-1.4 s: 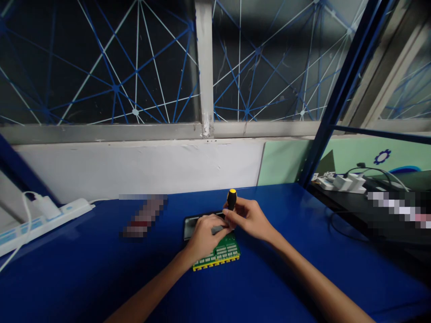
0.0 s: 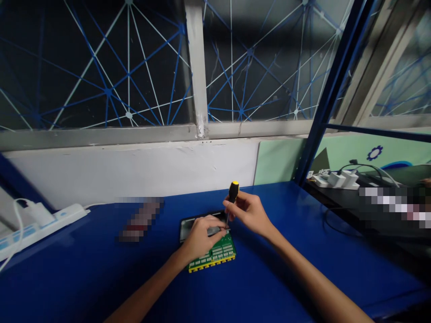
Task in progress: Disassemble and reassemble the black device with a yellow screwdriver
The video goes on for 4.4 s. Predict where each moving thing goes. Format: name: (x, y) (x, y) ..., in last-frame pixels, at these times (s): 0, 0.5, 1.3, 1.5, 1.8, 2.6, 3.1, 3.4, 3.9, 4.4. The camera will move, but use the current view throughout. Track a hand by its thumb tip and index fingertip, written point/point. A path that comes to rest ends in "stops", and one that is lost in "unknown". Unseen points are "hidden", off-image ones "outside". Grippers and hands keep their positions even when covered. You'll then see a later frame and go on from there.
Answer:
yellow and black screwdriver: (233, 195) (256, 178) (218, 213) (215, 216) (215, 217) (211, 221) stops
left hand: (225, 231)/(230, 231) (238, 219)/(242, 218) (215, 247)/(220, 249) (214, 250)/(218, 254) (214, 250)/(218, 253) (214, 250)/(213, 254) (215, 252)/(215, 249) stops
right hand: (226, 202)/(226, 206) (246, 182)/(249, 191) (208, 224)/(214, 230) (206, 228)/(212, 234) (206, 230)/(213, 236) (203, 237)/(211, 239) (197, 234)/(205, 233) (200, 237)/(207, 234) stops

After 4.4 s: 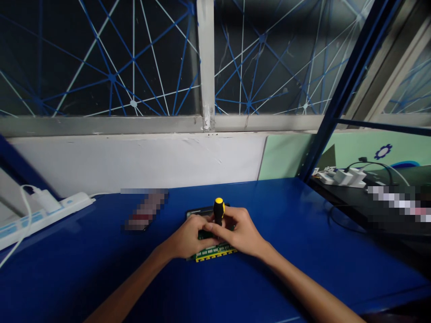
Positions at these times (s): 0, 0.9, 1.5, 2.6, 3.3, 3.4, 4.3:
yellow and black screwdriver: (219, 212) (219, 211) (219, 212) (220, 211) (244, 186) (246, 186) (266, 174)
left hand: (222, 241)/(222, 240) (221, 243)/(224, 236) (223, 241)/(225, 237) (223, 242)/(223, 239) (225, 233)/(226, 231) (230, 232)/(229, 228) (235, 217)/(239, 212)
right hand: (208, 226)/(212, 226) (208, 226)/(213, 226) (209, 226)/(213, 226) (210, 224)/(212, 224) (233, 193)/(234, 199) (235, 192)/(237, 198) (255, 178)/(257, 188)

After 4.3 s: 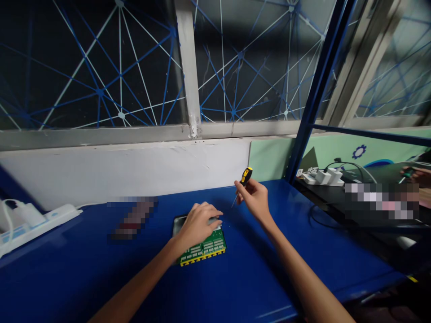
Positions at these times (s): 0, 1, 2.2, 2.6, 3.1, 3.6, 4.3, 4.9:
yellow and black screwdriver: (246, 179) (186, 205) (184, 208) stops
left hand: (221, 222)/(224, 216) (185, 236)/(190, 237) (186, 235)/(190, 240) (187, 235)/(188, 238) stops
right hand: (236, 182)/(239, 192) (177, 217)/(188, 222) (176, 220)/(188, 225) (174, 224)/(186, 226) (176, 224)/(185, 226) stops

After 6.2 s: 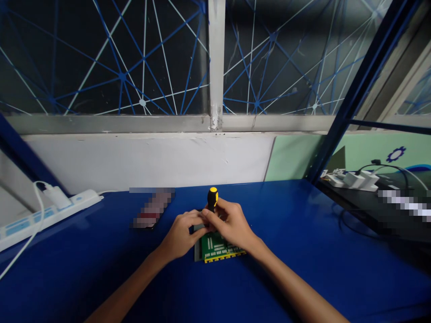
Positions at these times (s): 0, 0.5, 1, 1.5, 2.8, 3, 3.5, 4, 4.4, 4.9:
yellow and black screwdriver: (212, 200) (212, 201) (212, 201) (209, 203) (219, 195) (241, 180) (260, 193) (257, 203) (253, 206) (254, 207)
left hand: (210, 227)/(214, 229) (207, 229)/(212, 233) (207, 229)/(212, 232) (208, 229)/(210, 232) (208, 230)/(212, 232) (207, 227)/(212, 225) (249, 218)/(254, 217) (239, 224)/(244, 221) (221, 261)/(220, 238) (217, 261)/(220, 235)
right hand: (205, 211)/(207, 216) (205, 212)/(208, 218) (206, 212)/(206, 218) (204, 215)/(206, 219) (211, 205)/(211, 208) (230, 191)/(231, 195) (257, 196)/(262, 200) (255, 205)/(260, 207) (250, 210)/(259, 213) (253, 202)/(263, 208)

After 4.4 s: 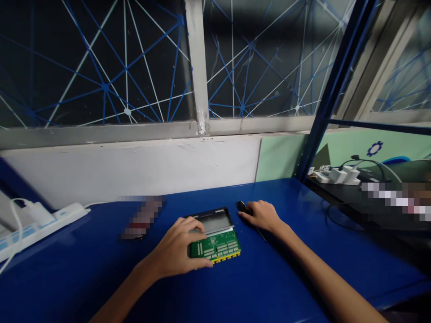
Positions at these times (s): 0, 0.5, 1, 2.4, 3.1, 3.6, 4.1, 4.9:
green circuit board with yellow ports: (215, 249) (218, 248) (210, 232) (213, 212) (217, 216) (211, 218) (211, 221) (211, 222)
left hand: (211, 268)/(210, 244) (208, 268)/(210, 241) (202, 250)/(204, 223) (197, 228)/(194, 204) (196, 223)/(199, 220) (192, 213)/(188, 242) (195, 214)/(186, 242) (195, 214)/(188, 246)
right hand: (241, 213)/(251, 215) (243, 205)/(254, 210) (226, 232)/(229, 214) (229, 222)/(230, 196) (229, 216)/(229, 202) (231, 210)/(227, 216) (229, 210)/(235, 223) (230, 213)/(236, 224)

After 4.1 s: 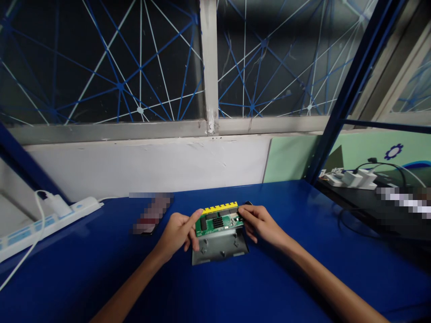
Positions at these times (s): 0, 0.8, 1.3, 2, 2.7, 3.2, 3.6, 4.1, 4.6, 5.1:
green circuit board with yellow ports: (219, 219) (219, 220) (220, 217) (218, 212) (222, 221) (221, 221) (221, 249) (223, 250) (222, 249) (223, 247)
left hand: (204, 212)/(195, 239) (204, 212)/(197, 243) (202, 211)/(194, 242) (202, 210)/(199, 231) (205, 236)/(208, 207) (204, 235)/(208, 213) (205, 275)/(209, 241) (206, 283)/(211, 242) (208, 278)/(213, 241) (211, 271)/(212, 242)
right hand: (238, 209)/(244, 223) (240, 212)/(245, 224) (241, 208)/(245, 220) (241, 206)/(234, 205) (239, 233)/(235, 206) (238, 231)/(236, 209) (243, 265)/(236, 231) (246, 268)/(238, 235) (242, 266)/(234, 229) (246, 211)/(254, 208)

